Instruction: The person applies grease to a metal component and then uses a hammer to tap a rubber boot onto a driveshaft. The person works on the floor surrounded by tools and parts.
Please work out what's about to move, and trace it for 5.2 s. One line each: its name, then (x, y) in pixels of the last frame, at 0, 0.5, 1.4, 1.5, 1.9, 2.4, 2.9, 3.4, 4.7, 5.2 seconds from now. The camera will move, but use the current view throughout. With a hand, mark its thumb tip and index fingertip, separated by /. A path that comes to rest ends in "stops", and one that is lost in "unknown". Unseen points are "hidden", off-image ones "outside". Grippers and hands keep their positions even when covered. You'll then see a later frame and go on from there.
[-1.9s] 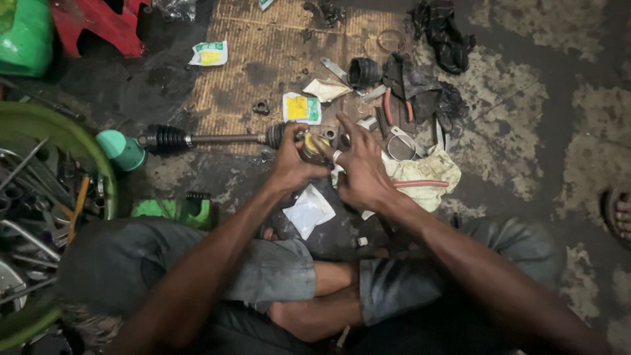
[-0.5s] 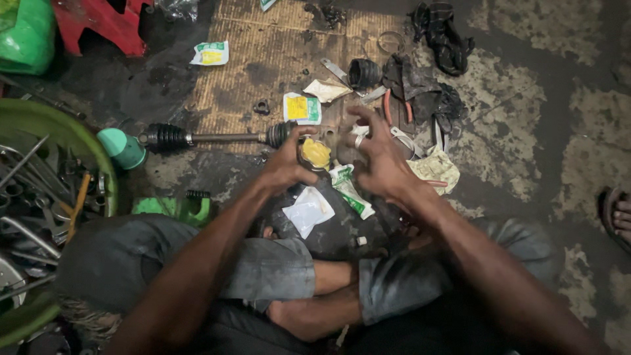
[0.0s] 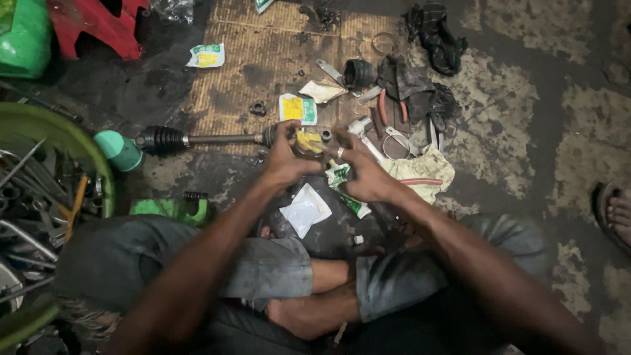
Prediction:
grease-filled metal joint housing: (309, 145) (310, 143) (309, 144) (311, 146) (302, 141) (313, 142) (320, 151) (326, 158) (304, 150) (304, 151)
left hand: (320, 167)/(299, 123) (328, 164)/(295, 120) (327, 167)/(293, 121) (328, 168)/(296, 120) (324, 158)/(287, 115) (334, 158)/(298, 115) (337, 175)/(311, 120) (335, 188)/(323, 127) (306, 181)/(310, 125) (302, 183)/(312, 125)
right hand: (348, 184)/(322, 145) (356, 161)/(333, 157) (353, 164)/(335, 131) (361, 177)/(323, 142) (373, 162)/(334, 133) (375, 168)/(345, 155) (370, 156)/(350, 145) (360, 168)/(344, 157) (376, 166)/(324, 147) (353, 199)/(324, 156)

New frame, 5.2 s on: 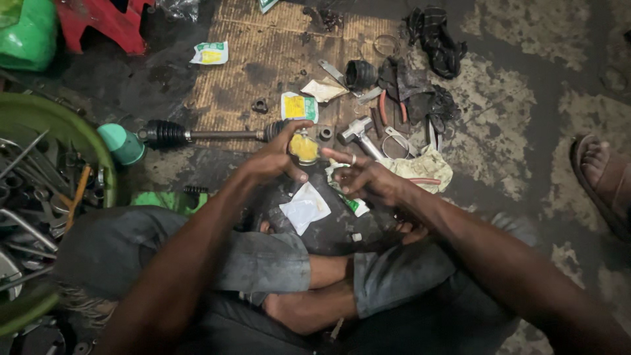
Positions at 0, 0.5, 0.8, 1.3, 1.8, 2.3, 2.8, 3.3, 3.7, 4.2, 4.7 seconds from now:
grease-filled metal joint housing: (304, 149) (306, 145) (318, 149) (318, 151) (311, 147) (314, 148) (313, 145) (309, 145) (312, 147) (309, 146) (301, 145)
left hand: (301, 181)/(312, 124) (313, 177)/(304, 116) (329, 178)/(305, 113) (327, 181)/(306, 114) (324, 175)/(300, 114) (321, 178)/(304, 115) (320, 174)/(301, 115) (320, 175)/(299, 118) (322, 174)/(299, 115) (315, 176)/(301, 116) (309, 170)/(295, 115)
right hand: (351, 197)/(323, 155) (358, 173)/(319, 146) (353, 176)/(323, 131) (362, 182)/(316, 156) (366, 168)/(317, 144) (361, 169)/(319, 141) (358, 174)/(326, 150) (359, 183)/(318, 144) (362, 170)/(332, 127) (357, 151)/(325, 134) (353, 154)/(320, 134)

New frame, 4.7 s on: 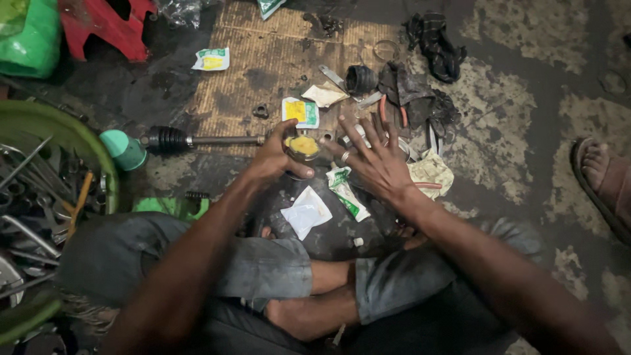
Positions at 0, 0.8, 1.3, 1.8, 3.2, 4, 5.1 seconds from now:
grease-filled metal joint housing: (303, 149) (301, 145) (296, 148) (301, 147) (324, 156) (312, 146) (318, 145)
left hand: (310, 174)/(297, 119) (307, 172)/(294, 122) (294, 174)/(300, 124) (300, 174)/(300, 123) (329, 184)/(307, 122) (327, 170)/(293, 115) (334, 163)/(290, 109)
right hand: (355, 158)/(322, 139) (343, 182)/(323, 125) (340, 190)/(312, 150) (348, 181)/(314, 148) (336, 173)/(318, 155) (358, 170)/(323, 148) (345, 153)/(338, 131)

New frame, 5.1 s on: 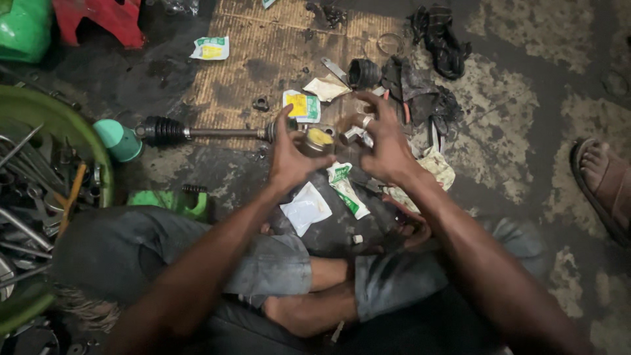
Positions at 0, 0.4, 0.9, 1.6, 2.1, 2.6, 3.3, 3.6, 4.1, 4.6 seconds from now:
grease-filled metal joint housing: (317, 141) (308, 140) (305, 138) (304, 140) (301, 139) (303, 137) (304, 139) (311, 143) (350, 143) (385, 120)
pale yellow rag: (436, 171) (436, 171) (411, 185) (411, 136) (400, 158) (415, 149) (404, 142) (399, 148) (418, 177) (418, 177)
left hand: (334, 160)/(289, 103) (325, 161)/(286, 108) (318, 161)/(286, 110) (318, 161)/(289, 111) (317, 159)/(291, 117) (317, 158)/(294, 118) (318, 161)/(295, 118) (326, 167)/(297, 109) (358, 177)/(337, 97) (213, 121)/(208, 126)
right hand: (345, 150)/(339, 127) (357, 178)/(320, 135) (402, 172)/(425, 162) (406, 148)/(415, 140) (414, 123)/(426, 144) (397, 168)/(402, 168) (391, 157)/(402, 156) (392, 150)/(402, 135) (356, 126)/(334, 136) (400, 105)/(376, 119)

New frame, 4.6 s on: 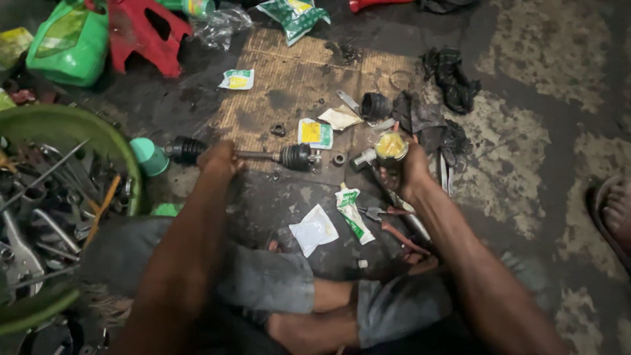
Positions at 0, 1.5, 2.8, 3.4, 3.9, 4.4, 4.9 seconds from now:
grease-filled metal joint housing: (391, 149) (395, 156) (378, 143) (376, 160) (365, 163) (368, 108) hidden
driveshaft with rubber boots: (243, 155) (316, 134) (324, 142) (326, 144) (320, 136) (318, 137) (318, 122)
left hand: (234, 143)/(229, 148) (349, 111)/(331, 52) (358, 113)/(339, 75) (365, 119)/(340, 76) (353, 113)/(331, 74) (348, 118)/(335, 69) (339, 121)/(340, 75)
right hand: (406, 135)/(382, 148) (414, 140)/(391, 157) (389, 133)/(363, 141) (400, 130)/(363, 158) (374, 140)/(358, 165) (356, 125)/(377, 115) (319, 96)/(315, 88)

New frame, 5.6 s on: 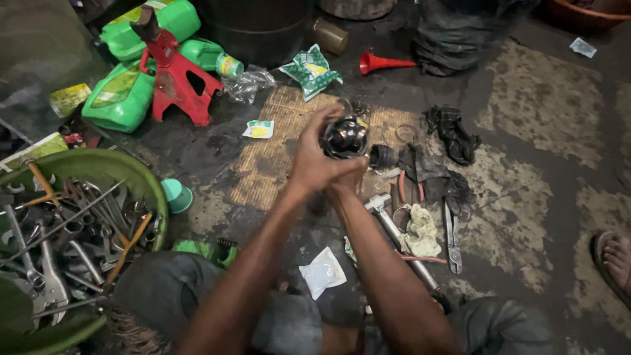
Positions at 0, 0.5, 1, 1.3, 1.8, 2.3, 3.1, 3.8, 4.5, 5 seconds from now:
grease-filled metal joint housing: hidden hidden hidden hidden hidden hidden hidden hidden (380, 140) (382, 187)
driveshaft with rubber boots: (330, 172) (330, 170) (329, 169) (329, 169) (334, 173) (334, 173) (335, 174) (333, 175) (330, 182) (293, 181)
left hand: (367, 161)/(342, 105) (360, 156)/(347, 118) (359, 153)/(345, 114) (359, 156)/(342, 111) (366, 164)/(355, 130) (366, 163)/(353, 120) (370, 168)/(356, 127) (365, 168)/(357, 126) (361, 167)/(350, 126) (311, 169)/(302, 166)
right hand: (349, 145)/(335, 128) (338, 143)/(334, 134) (326, 141)/(332, 131) (332, 143)/(332, 132) (359, 151)/(333, 138) (358, 149)/(337, 133) (340, 149)/(333, 136) (343, 152)/(338, 142) (408, 126)/(383, 134) (401, 178)/(373, 196)

